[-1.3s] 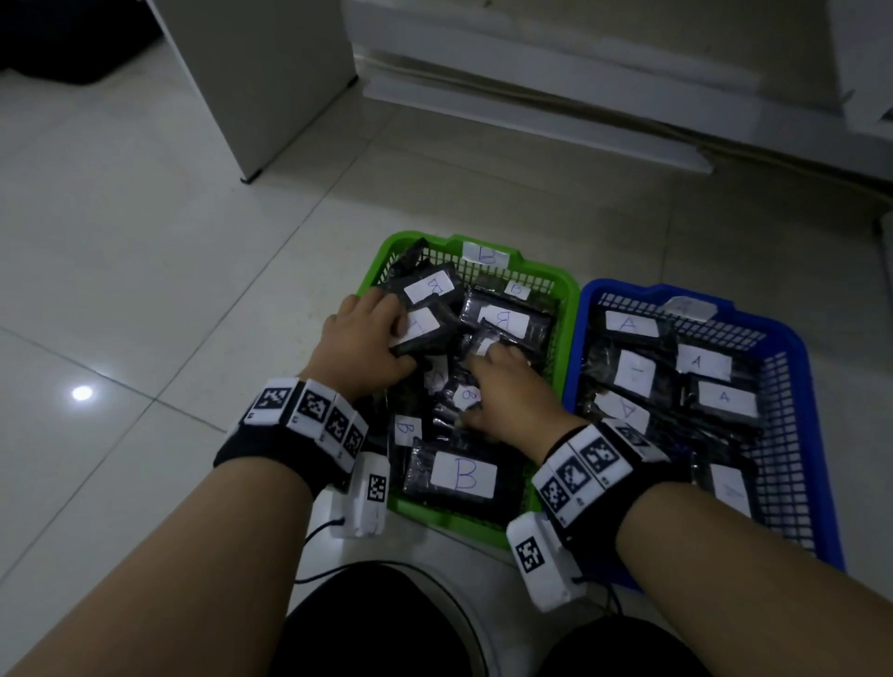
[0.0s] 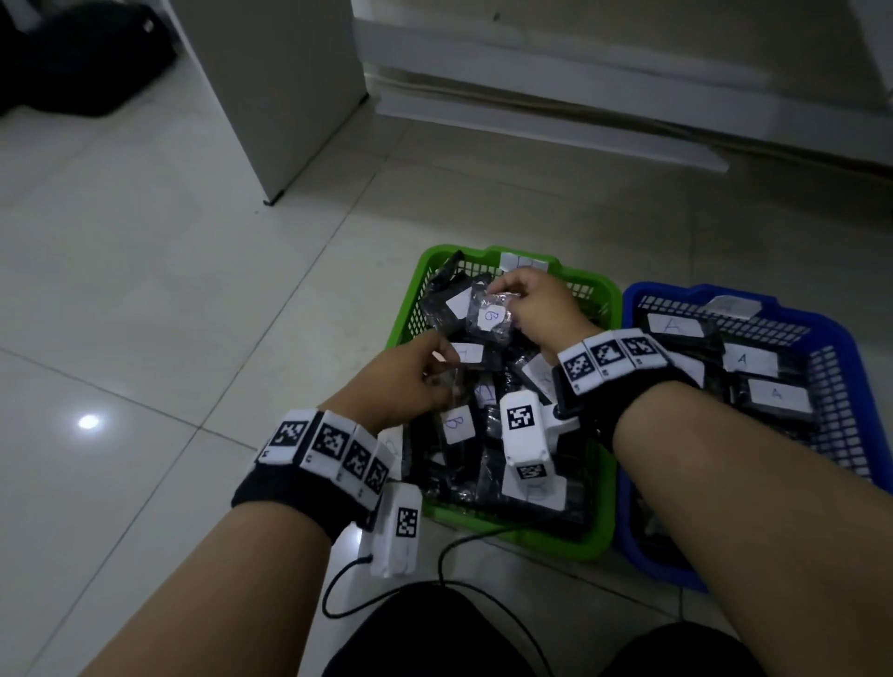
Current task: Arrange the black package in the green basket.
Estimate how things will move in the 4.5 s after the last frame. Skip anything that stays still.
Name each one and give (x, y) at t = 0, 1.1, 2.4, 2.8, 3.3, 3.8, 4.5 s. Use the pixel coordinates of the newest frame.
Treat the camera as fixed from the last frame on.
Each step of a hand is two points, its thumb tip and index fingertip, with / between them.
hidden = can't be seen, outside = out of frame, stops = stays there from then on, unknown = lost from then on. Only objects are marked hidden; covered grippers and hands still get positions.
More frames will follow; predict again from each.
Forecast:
flat black package with white label: (470, 355) (470, 355) (470, 355) (470, 355) (470, 355) (459, 367) (444, 357)
black package labeled B: (536, 374) (536, 374) (536, 374) (536, 374) (536, 374) (536, 374) (484, 364)
crinkled shiny black package labeled B: hidden (493, 420) (433, 405) (433, 411) (522, 415) (514, 426) (515, 432)
black package with red B label: (456, 426) (445, 426) (423, 472) stops
left hand: (449, 385)/(454, 360) (431, 463)/(417, 417) (396, 404)/(414, 405) (388, 399)/(411, 406) (425, 400)/(447, 404) (417, 387)/(427, 376) (407, 361)/(418, 358)
right hand: (507, 306)/(488, 291) (499, 489)/(504, 444) (446, 419)/(447, 411) (419, 399)/(431, 395) (539, 399)/(528, 382) (513, 410)/(519, 387) (487, 358)/(488, 332)

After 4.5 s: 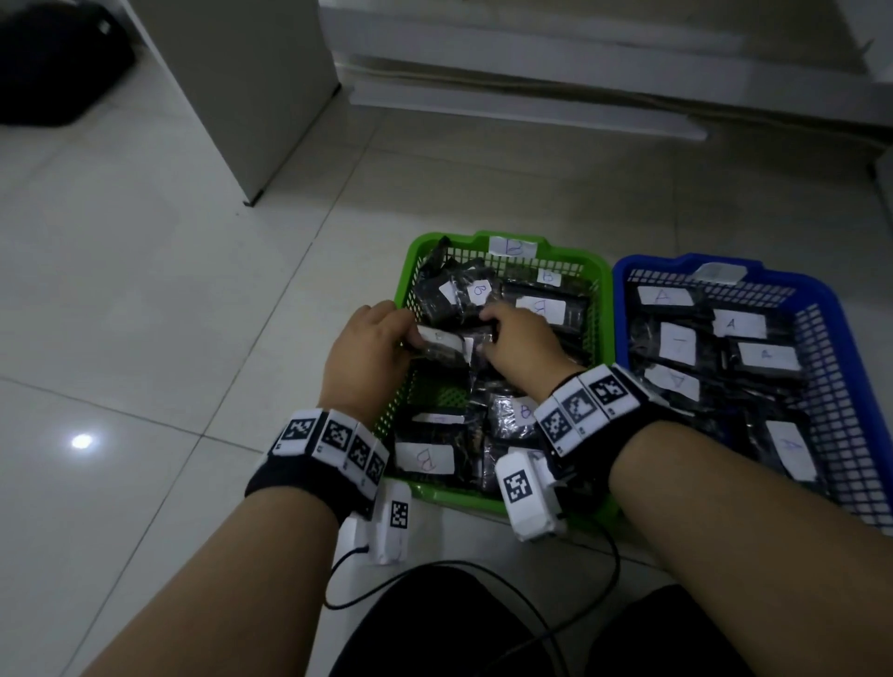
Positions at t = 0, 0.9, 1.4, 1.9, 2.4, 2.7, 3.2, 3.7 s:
flat black package with white label: (441, 345) (449, 386) (468, 393) (459, 388) (451, 382) stops
black package labeled B: (483, 349) (558, 356) (558, 356) (554, 359) (553, 360) hidden hidden hidden
crinkled shiny black package labeled B: (515, 415) (515, 415) (537, 392) (548, 406) (524, 401) (526, 405) (526, 405) hidden
thin black package: (437, 255) (437, 255) (437, 255) (437, 255) (437, 255) (437, 255) (440, 252) (434, 227)
left hand: (405, 353)/(416, 349) (408, 384)/(418, 387) (456, 396)/(481, 371) (486, 431)/(473, 423) (442, 437)/(451, 428) (425, 330)/(431, 318) (440, 274)/(425, 253) (429, 242)/(422, 234)
right hand: (483, 343)/(482, 317) (482, 372)/(469, 358) (529, 432)/(527, 367) (552, 377)/(548, 357) (550, 430)/(537, 423) (497, 325)/(489, 285) (501, 313)/(466, 262) (466, 309)/(476, 257)

